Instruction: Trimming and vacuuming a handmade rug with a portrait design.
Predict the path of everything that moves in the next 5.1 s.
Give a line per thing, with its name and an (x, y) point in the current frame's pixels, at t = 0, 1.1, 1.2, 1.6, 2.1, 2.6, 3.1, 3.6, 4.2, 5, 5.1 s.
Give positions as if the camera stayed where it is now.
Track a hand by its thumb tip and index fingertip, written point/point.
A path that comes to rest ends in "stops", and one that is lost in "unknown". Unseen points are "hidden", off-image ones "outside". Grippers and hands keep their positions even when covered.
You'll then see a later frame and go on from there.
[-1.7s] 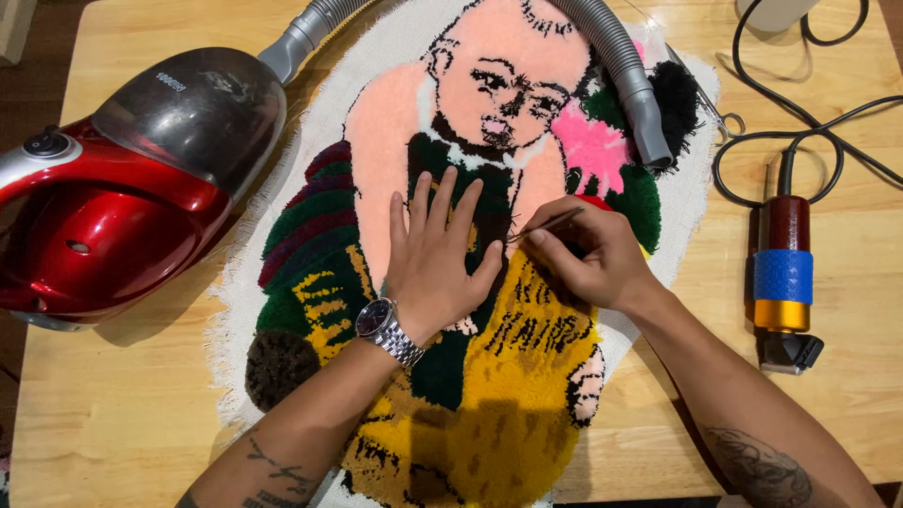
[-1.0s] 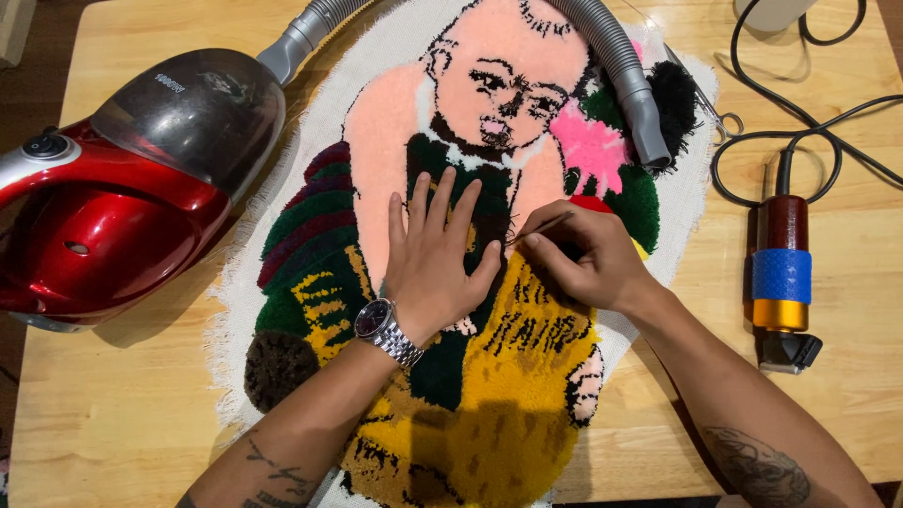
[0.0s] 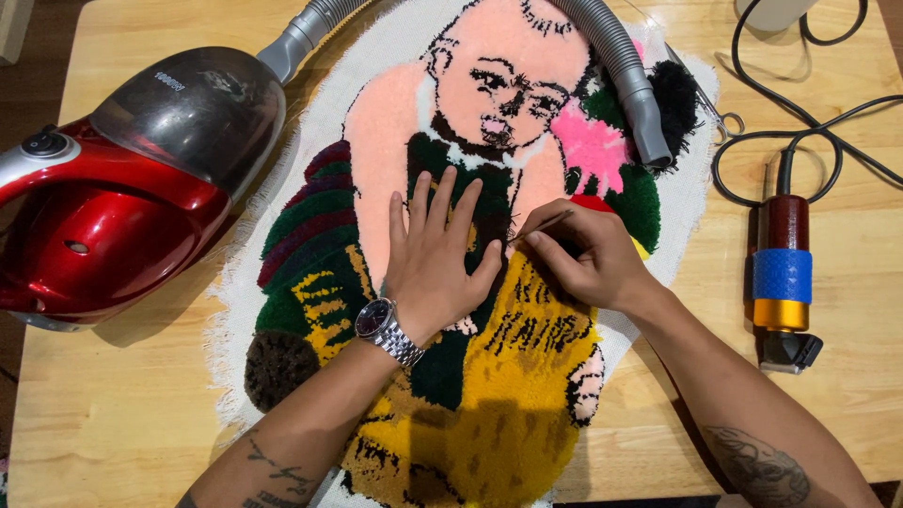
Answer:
metal tweezers: (539, 227) (549, 221) (547, 223) (544, 226) (547, 223) (548, 218) (556, 202) (592, 182) (589, 180) (545, 220) (555, 210)
left hand: (494, 244)/(475, 183) (529, 137)/(526, 121) (514, 143)/(523, 114) (491, 199)/(498, 176) (496, 226)/(500, 208) (496, 224)/(501, 209) (504, 237)/(506, 216) (520, 196)/(523, 194) (491, 103)/(498, 106) (500, 229)/(461, 170) (502, 229)/(461, 171)
right hand: (533, 237)/(522, 233) (540, 234)/(533, 222) (538, 235)/(530, 225) (537, 238)/(526, 234) (539, 236)/(534, 225) (536, 227)/(531, 217) (547, 212)/(542, 199) (580, 185)/(581, 180) (576, 193)/(579, 176) (535, 234)/(530, 223) (545, 220)/(541, 207)

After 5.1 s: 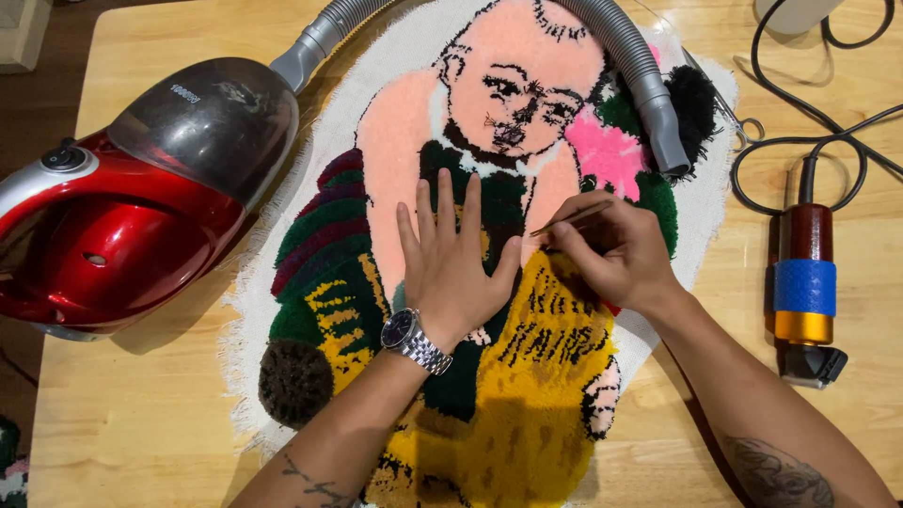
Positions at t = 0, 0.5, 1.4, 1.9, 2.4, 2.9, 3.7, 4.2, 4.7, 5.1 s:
metal tweezers: (570, 220) (553, 232) (552, 234) (559, 230) (572, 214) (552, 239) (566, 220) (551, 239) (556, 230) (557, 232)
right hand: (559, 231)/(555, 217) (548, 242)/(538, 236) (546, 247)/(536, 240) (552, 243)/(543, 233) (552, 227)/(543, 217) (550, 251)/(535, 246) (549, 231)/(537, 220) (548, 250)/(537, 247) (552, 242)/(537, 237) (550, 242)/(536, 237)

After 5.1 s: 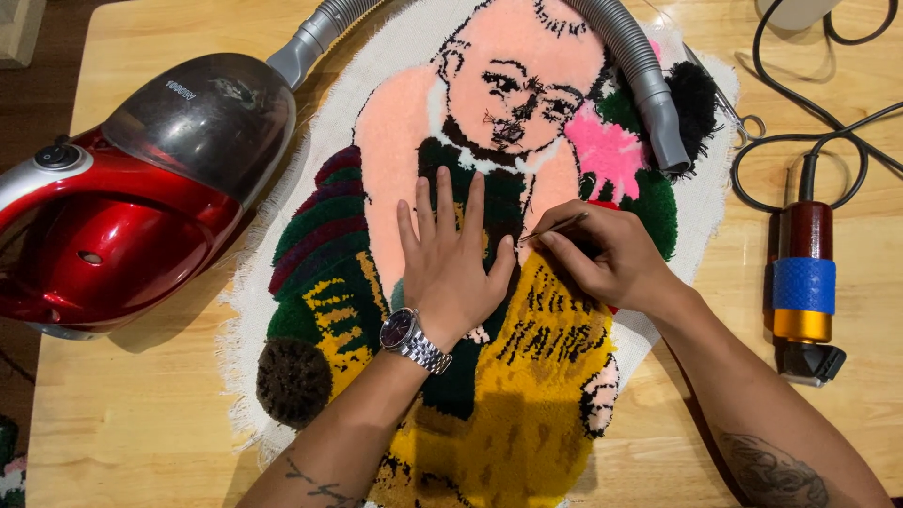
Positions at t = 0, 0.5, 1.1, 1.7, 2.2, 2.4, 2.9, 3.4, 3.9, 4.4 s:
right hand: (549, 238)/(535, 233) (550, 243)/(536, 239) (548, 247)/(537, 242) (543, 245)/(532, 242) (562, 230)/(554, 218) (548, 243)/(538, 236) (546, 245)/(535, 241) (545, 247)/(533, 243) (549, 240)/(537, 232) (543, 247)/(536, 241)

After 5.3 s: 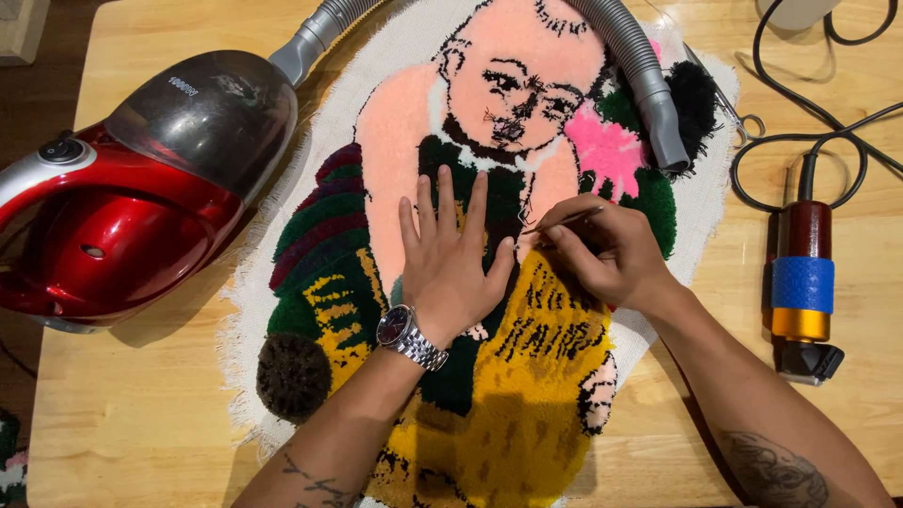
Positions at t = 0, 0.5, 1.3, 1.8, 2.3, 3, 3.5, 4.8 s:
metal tweezers: (563, 222) (549, 232) (547, 233) (553, 228) (566, 215) (566, 186) (581, 163) (588, 173)
left hand: (508, 239)/(479, 175) (508, 239)/(479, 174) (507, 240)/(479, 174) (505, 241)/(477, 174) (506, 240)/(476, 176) (528, 301)/(507, 240) (535, 311)/(491, 219) (527, 200)/(478, 136)
right hand: (556, 234)/(544, 226) (546, 241)/(534, 240) (546, 246)/(535, 242) (546, 238)/(536, 231) (550, 225)/(540, 218) (529, 239)/(552, 203) (558, 172)/(574, 160) (569, 183)/(563, 172)

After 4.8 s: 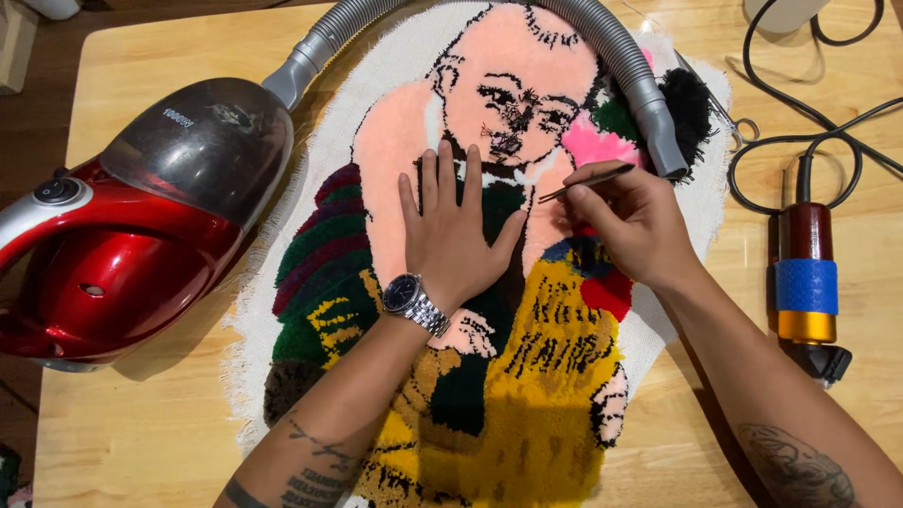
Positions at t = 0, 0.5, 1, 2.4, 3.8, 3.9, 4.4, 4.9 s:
metal tweezers: (584, 183) (564, 209) (586, 188) (563, 211) (563, 215) (561, 216) (571, 210) (577, 197)
left hand: (524, 213)/(471, 150) (517, 204)/(473, 149) (520, 208)/(472, 147) (522, 211)/(477, 144) (520, 209)/(477, 144) (520, 209)/(477, 145) (521, 210)/(477, 147) (499, 217)/(514, 173)
right hand: (565, 195)/(559, 184) (558, 217)/(547, 209) (566, 193)/(555, 186) (556, 220)/(545, 212) (552, 224)/(542, 218) (554, 224)/(539, 220) (558, 221)/(549, 209) (539, 219)/(548, 187)

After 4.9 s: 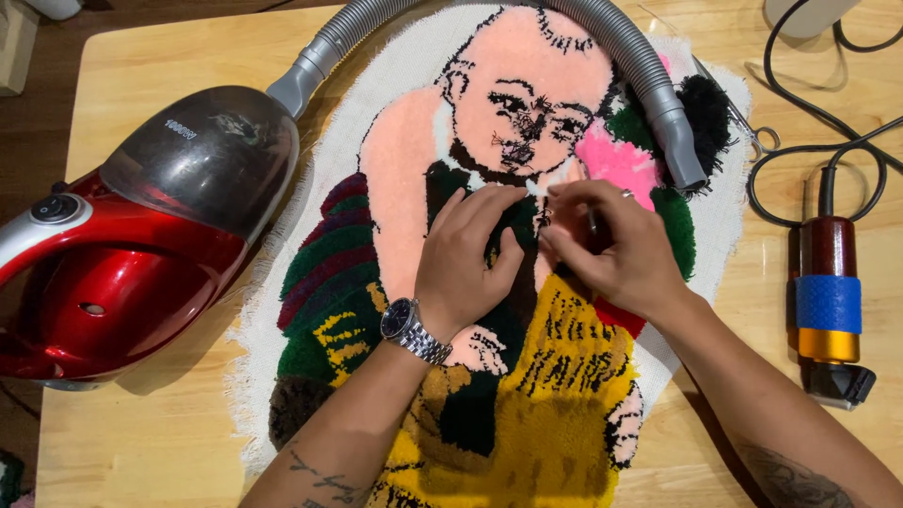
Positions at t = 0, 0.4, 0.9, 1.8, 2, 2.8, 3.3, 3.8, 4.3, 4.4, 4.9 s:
metal tweezers: (590, 212) (577, 112) (629, 136) (589, 194) (585, 197) (582, 204) (581, 204) (585, 199) (583, 204) stops
left hand: (509, 231)/(524, 186) (508, 225)/(517, 182) (553, 250)/(532, 176) stops
right hand: (550, 233)/(559, 201) (538, 132)/(546, 117) (627, 136)/(598, 124) (579, 207)/(573, 193) (576, 211)/(570, 200) (574, 218)/(566, 207) (573, 219)/(564, 207) (577, 213)/(568, 201) (574, 217)/(565, 205) stops

